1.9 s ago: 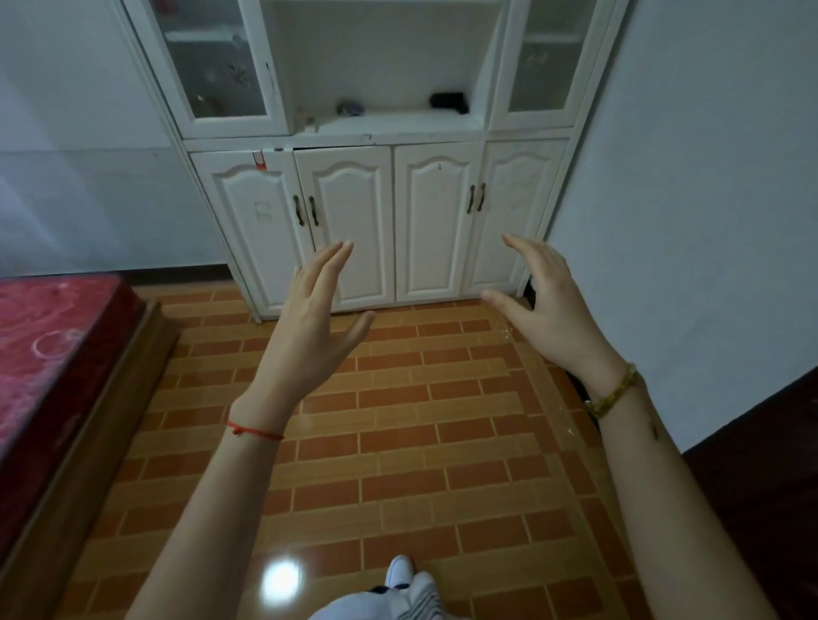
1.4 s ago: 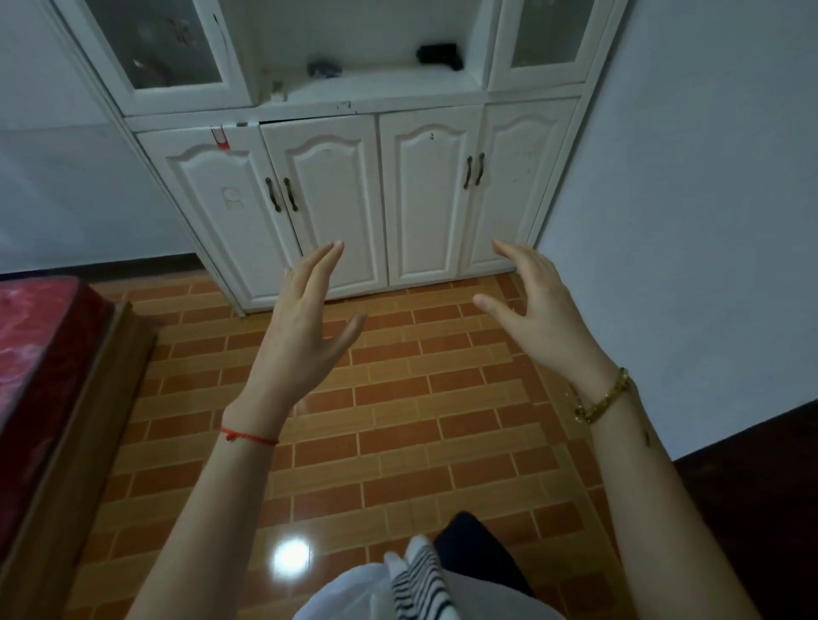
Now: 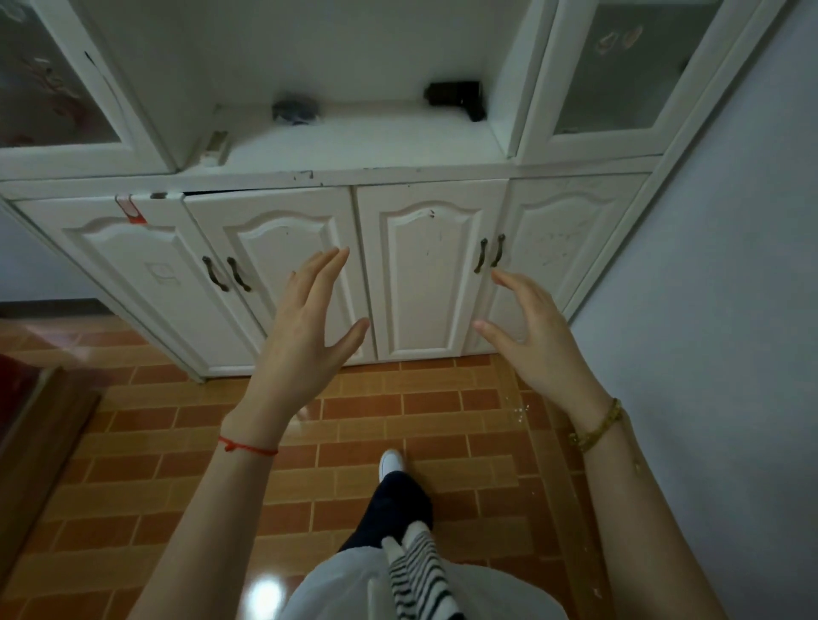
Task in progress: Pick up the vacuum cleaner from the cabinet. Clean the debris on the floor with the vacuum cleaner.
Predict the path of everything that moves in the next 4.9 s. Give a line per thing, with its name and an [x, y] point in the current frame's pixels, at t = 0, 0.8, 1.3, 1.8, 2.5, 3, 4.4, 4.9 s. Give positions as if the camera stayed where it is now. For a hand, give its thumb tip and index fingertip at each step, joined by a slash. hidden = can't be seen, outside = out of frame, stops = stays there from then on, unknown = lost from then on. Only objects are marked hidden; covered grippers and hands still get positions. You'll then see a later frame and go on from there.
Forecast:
black handheld vacuum cleaner: [459, 95] [459, 95] [459, 95] [459, 95] [459, 91] [460, 98] [439, 85] [451, 93]
left hand: [365, 319]/[342, 251] [366, 156]/[353, 108] [393, 118]/[382, 76] [417, 96]/[405, 59] [410, 92]/[403, 61] [412, 101]/[407, 80] [406, 62]/[411, 69] [417, 67]/[423, 72]
right hand: [477, 317]/[494, 268] [439, 155]/[454, 128] [452, 114]/[464, 91] [461, 89]/[468, 71] [464, 94]/[479, 89] [467, 106]/[477, 103] [448, 63]/[430, 86] [454, 73]/[441, 88]

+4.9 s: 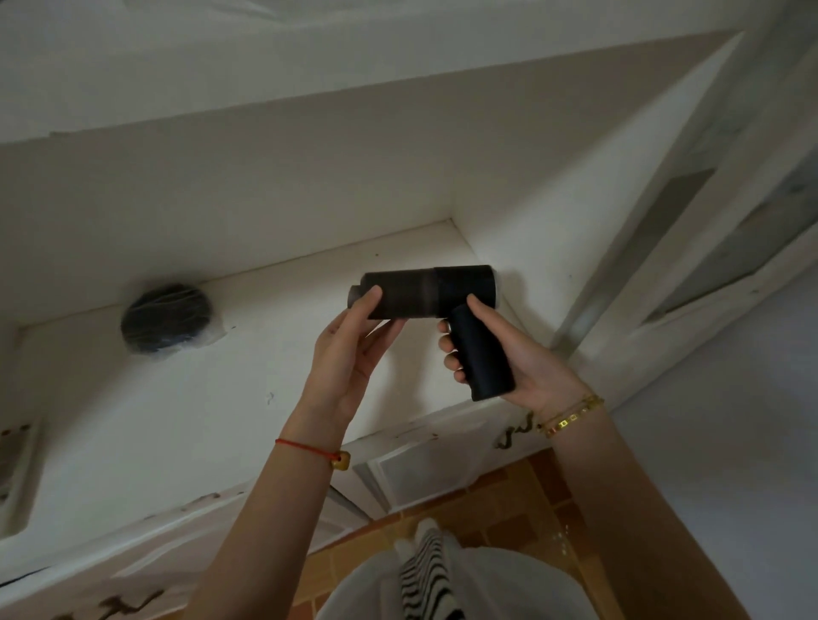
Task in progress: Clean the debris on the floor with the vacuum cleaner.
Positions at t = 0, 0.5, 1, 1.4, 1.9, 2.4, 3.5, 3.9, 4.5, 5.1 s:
black handheld vacuum cleaner: [445, 295] [595, 373] outside outside outside outside [706, 567] [651, 557] [625, 557] [604, 550]
left hand: [382, 297]/[394, 295] [520, 344]/[531, 338] [770, 480]/[760, 466] outside outside outside [672, 534]/[669, 528] [621, 532]/[621, 525] [598, 533]/[600, 525] [556, 525]/[556, 515]
right hand: [460, 301]/[439, 331] [598, 382]/[569, 409] outside outside outside outside [701, 570]/[688, 579] [647, 558]/[639, 566] [622, 559]/[616, 567] [601, 545]/[596, 552]

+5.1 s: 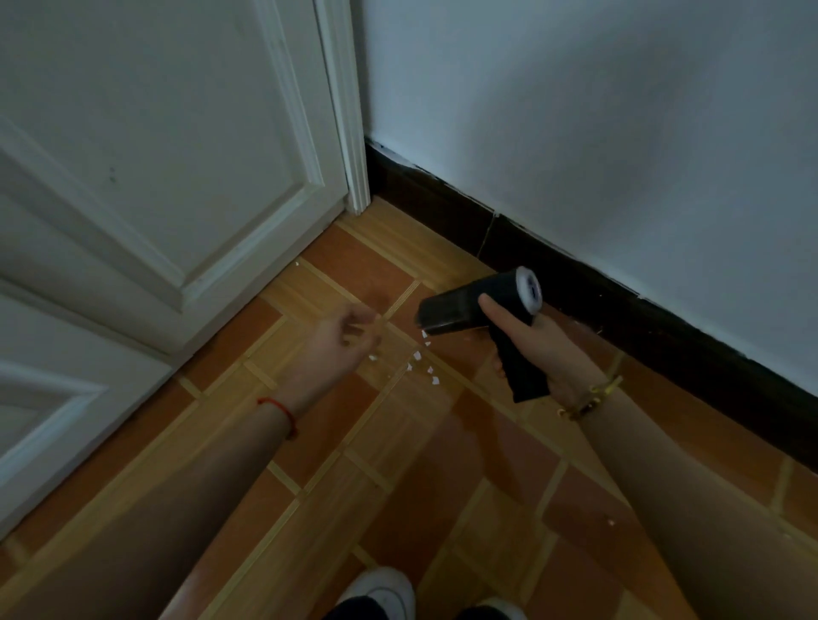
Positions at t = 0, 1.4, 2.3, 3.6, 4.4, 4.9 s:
black handheld vacuum cleaner: [487, 307] [445, 344] [428, 348] [437, 359] [586, 392] [762, 472]
left hand: [381, 333]/[375, 314] [371, 402]/[349, 345] [361, 405]/[343, 347] [387, 411]/[374, 349] [484, 416]/[487, 352] [587, 467]/[612, 402]
right hand: [477, 303]/[478, 330] [426, 355]/[441, 347] [409, 360]/[424, 351] [418, 370]/[432, 346] [565, 397]/[576, 408] [738, 464]/[748, 474]

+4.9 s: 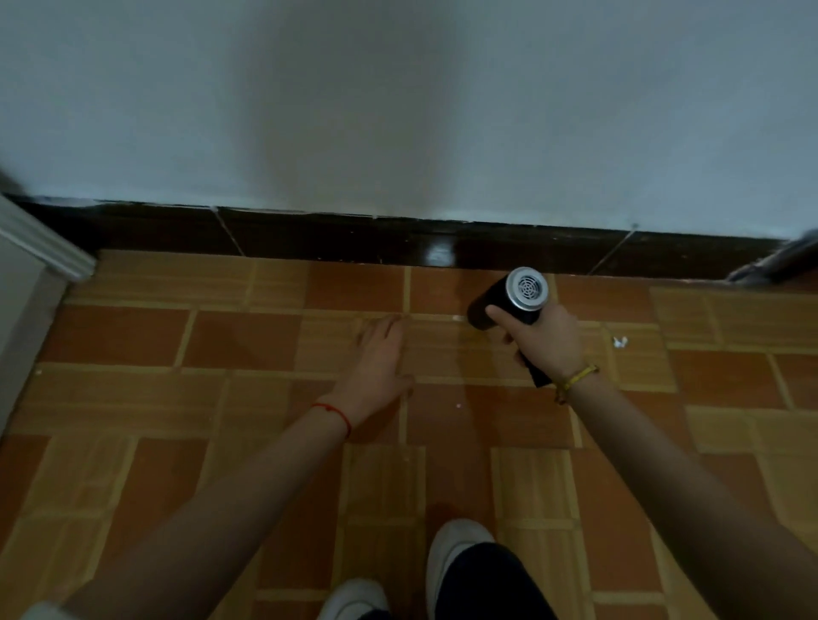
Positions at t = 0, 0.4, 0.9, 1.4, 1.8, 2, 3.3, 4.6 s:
black handheld vacuum cleaner: [511, 302] [498, 301] [495, 325] [498, 374] [524, 368] [571, 339] [639, 338] [680, 338]
left hand: [413, 379]/[405, 315] [418, 384]/[410, 326] [416, 378]/[404, 321] [428, 387]/[423, 327] [452, 398]/[446, 337] [479, 397]/[466, 338] [529, 396]/[534, 341] [533, 401]/[536, 339]
right hand: [492, 307]/[509, 308] [479, 308]/[498, 298] [484, 340]/[496, 339] [488, 391]/[489, 359] [512, 382]/[518, 355] [552, 350]/[569, 331] [620, 345]/[642, 334] [657, 335]/[677, 339]

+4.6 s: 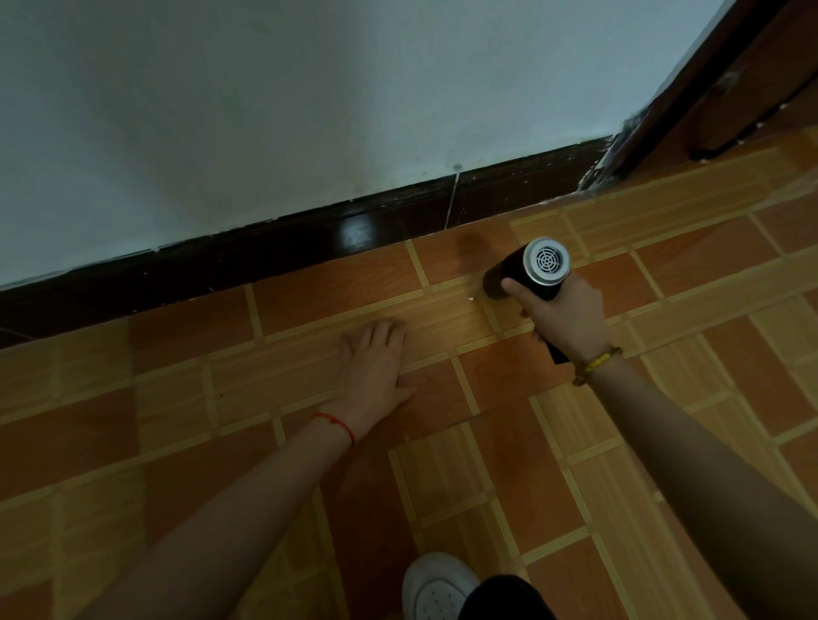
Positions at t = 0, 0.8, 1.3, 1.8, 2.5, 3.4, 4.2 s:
black handheld vacuum cleaner: [530, 274] [507, 301] [539, 346] [510, 291] [533, 308] [690, 407] [517, 286]
left hand: [418, 384]/[404, 318] [416, 385]/[403, 317] [447, 393]/[442, 325] [431, 387]/[421, 325] [437, 389]/[428, 328] [531, 426]/[532, 358] [430, 389]/[419, 327]
right hand: [505, 280]/[532, 273] [484, 314]/[507, 296] [516, 358]/[541, 329] [488, 300]/[510, 290] [508, 315]/[537, 303] [660, 405]/[685, 410] [496, 293]/[512, 299]

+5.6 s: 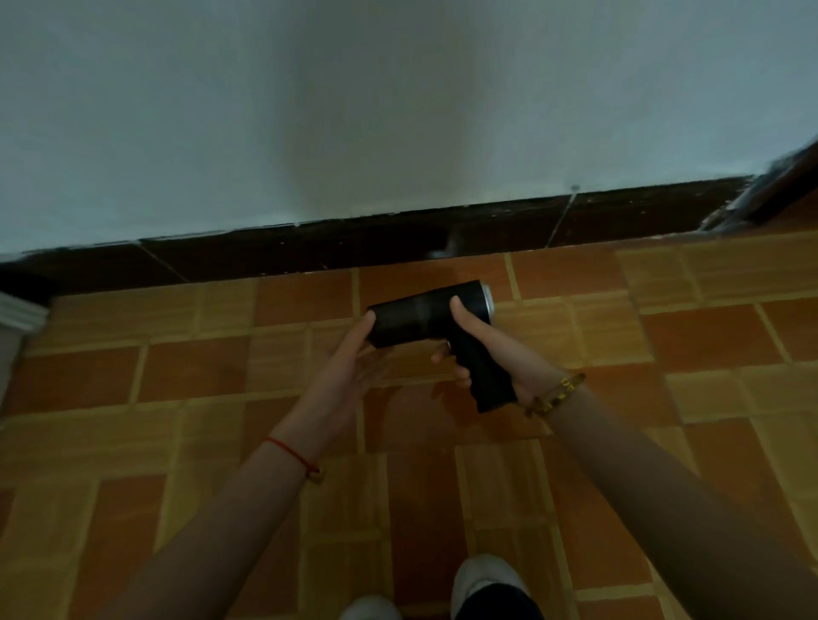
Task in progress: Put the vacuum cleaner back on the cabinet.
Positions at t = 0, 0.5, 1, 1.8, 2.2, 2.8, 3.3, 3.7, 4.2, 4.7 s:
black handheld vacuum cleaner: [449, 318] [346, 330] [293, 348] [266, 312] [203, 229] hidden hidden hidden hidden hidden
left hand: [376, 321]/[386, 318] [284, 342]/[296, 335] [223, 363]/[246, 352] [189, 326]/[217, 320] [86, 238]/[147, 252] unknown
right hand: [447, 304]/[427, 345] [345, 320]/[347, 366] [294, 337]/[304, 386] [262, 298]/[273, 353] [190, 205]/[217, 286] unknown

